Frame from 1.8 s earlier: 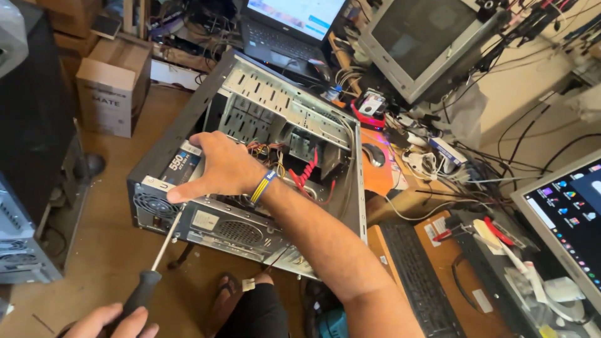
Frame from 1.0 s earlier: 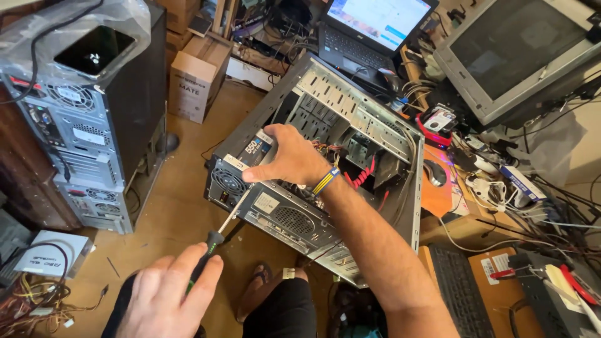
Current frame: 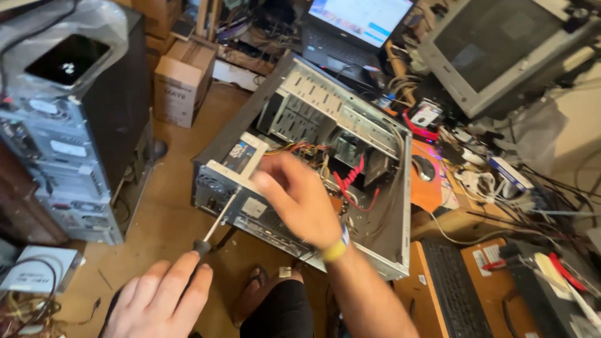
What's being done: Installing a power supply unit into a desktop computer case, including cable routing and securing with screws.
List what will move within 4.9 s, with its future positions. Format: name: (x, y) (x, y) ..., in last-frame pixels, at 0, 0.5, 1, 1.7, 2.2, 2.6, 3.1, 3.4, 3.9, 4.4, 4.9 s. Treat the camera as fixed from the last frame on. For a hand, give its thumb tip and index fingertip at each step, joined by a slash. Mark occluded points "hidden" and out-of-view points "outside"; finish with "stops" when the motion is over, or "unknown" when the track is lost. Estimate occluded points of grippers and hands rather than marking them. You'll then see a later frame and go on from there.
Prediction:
left hand: (187, 289)/(206, 269) (190, 284)/(206, 269) (184, 286)/(174, 273) (172, 299)/(199, 275) (164, 291)/(192, 268) (192, 288)/(184, 267) (182, 296)/(177, 259) (200, 295)/(179, 262) (188, 284)/(176, 264) (187, 279)/(176, 260) (178, 282)/(182, 255)
right hand: (252, 184)/(258, 177) (214, 223)/(216, 231) (221, 222)/(207, 222) (226, 213)/(216, 215) (226, 209)/(215, 212) (228, 208)/(215, 212) (231, 204)/(218, 205) stops

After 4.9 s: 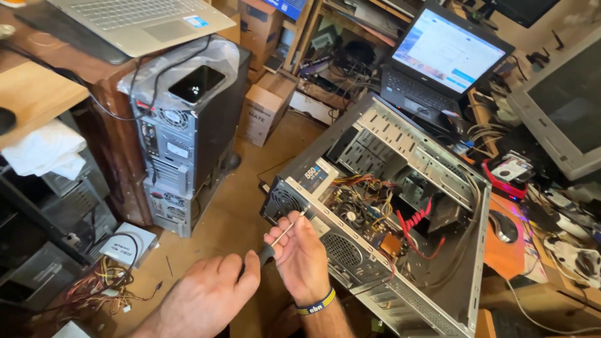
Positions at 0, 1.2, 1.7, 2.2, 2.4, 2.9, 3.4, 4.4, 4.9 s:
black and green screwdriver: (268, 251) hidden hidden (287, 286) (278, 295) (267, 315) (263, 319) (226, 272) (226, 262)
small silver screw: hidden hidden hidden hidden hidden (247, 282) (246, 295) (257, 224) (258, 213)
left hand: (241, 279)/(249, 255) (187, 85)/(188, 90) unknown

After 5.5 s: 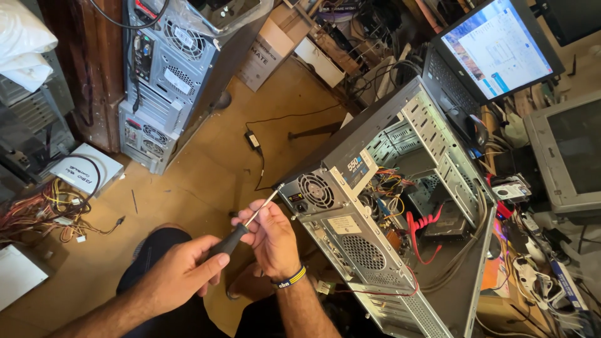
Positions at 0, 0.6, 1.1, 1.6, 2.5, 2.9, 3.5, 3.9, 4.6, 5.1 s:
black and green screwdriver: (239, 230) (243, 230) (243, 229) (243, 230) (238, 221) (241, 224) (238, 218) (240, 223) (242, 223) (250, 250)
left hand: (225, 259)/(225, 266) (231, 268)/(221, 242) (219, 269)/(218, 250) (215, 262)/(218, 269) (215, 263)/(208, 235) (222, 264)/(199, 257) (213, 251)/(210, 226) (226, 259)/(217, 229) (227, 249)/(217, 229) (231, 111)/(224, 116)
right hand: (264, 210)/(252, 206) (261, 209)/(259, 215) (266, 208)/(258, 206) (269, 206)/(257, 205) (244, 220)/(236, 213) (249, 226)/(242, 216) (248, 224)/(236, 209) (257, 216)/(240, 212) (261, 213)/(244, 208) (247, 250)/(243, 236)

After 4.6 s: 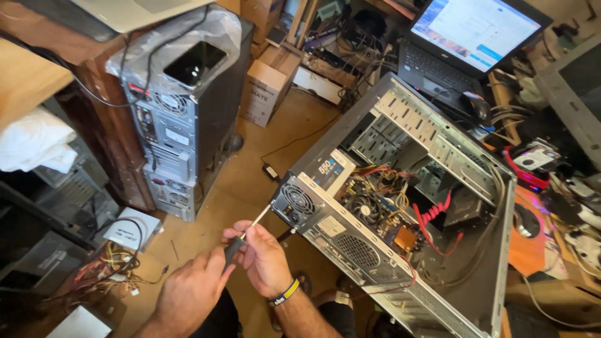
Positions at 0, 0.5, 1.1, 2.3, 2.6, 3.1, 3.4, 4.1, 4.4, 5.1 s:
black and green screwdriver: (238, 242) (251, 266) (270, 279) (266, 290) (268, 303) (266, 308) (272, 310) (270, 267) (247, 250) (250, 245)
small silver screw: hidden hidden hidden (249, 251) (248, 260) (247, 264) (251, 268) (290, 216) (283, 188) (290, 183)
left hand: (231, 269)/(217, 251) (202, 146)/(200, 152) (200, 64)/(194, 65) (240, 247)/(247, 253) (242, 254)/(247, 262) (243, 258)/(248, 266) (247, 263)/(251, 271) (252, 242)/(259, 224) (220, 292)/(229, 289) (225, 293)/(234, 280)
right hand: (250, 229)/(236, 228) (247, 266)/(244, 255) (261, 285)/(260, 273) (267, 295)/(254, 281) (267, 308)/(253, 293) (267, 312)/(251, 301) (269, 309)/(257, 313) (271, 259)/(262, 264) (260, 229)/(250, 234) (265, 223)/(253, 230)

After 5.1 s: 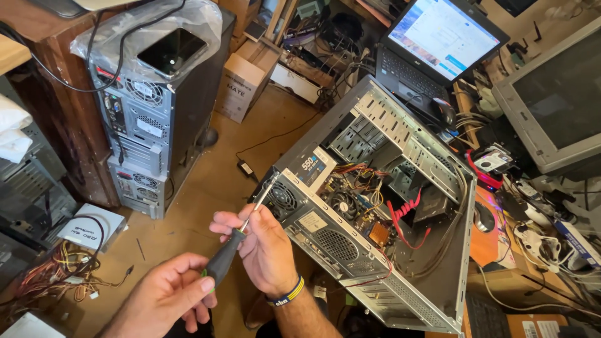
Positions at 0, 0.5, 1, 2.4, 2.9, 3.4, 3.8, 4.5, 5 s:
black and green screwdriver: (237, 236) (230, 230) (223, 225) (193, 221) (215, 216) (216, 217) (210, 218) (223, 217) (224, 217)
small silver screw: (278, 175) (276, 175) (276, 178) (252, 175) (273, 174) (256, 173) (265, 172) (277, 172) (277, 172)
left hand: (210, 284)/(218, 272) (211, 280)/(194, 260) (197, 279)/(184, 250) (164, 251)/(167, 243) unknown
right hand: (254, 213)/(241, 220) (245, 211)/(250, 213) (251, 208)/(241, 200) (249, 198)/(236, 192) (250, 193)/(238, 186) (253, 189)/(241, 189) (257, 190)/(245, 187) (262, 186)/(257, 185) (264, 185)/(260, 186)

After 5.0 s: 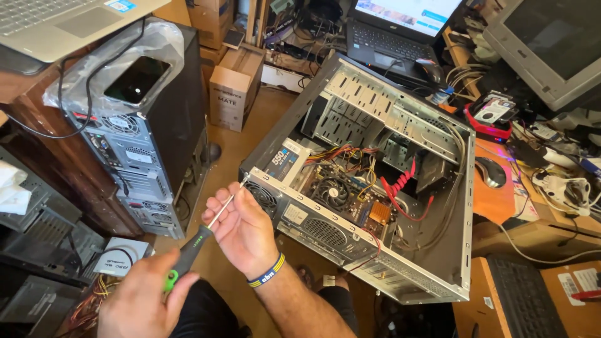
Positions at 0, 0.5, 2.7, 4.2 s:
black and green screwdriver: (204, 232) (205, 234) (266, 288) (240, 317)
left hand: (199, 277)/(173, 250) (197, 273)/(179, 254) (232, 267)/(236, 259) (259, 277)/(257, 273)
right hand: (237, 193)/(234, 195) (235, 203)/(208, 200) (266, 289)/(266, 295) (243, 310)/(243, 311)

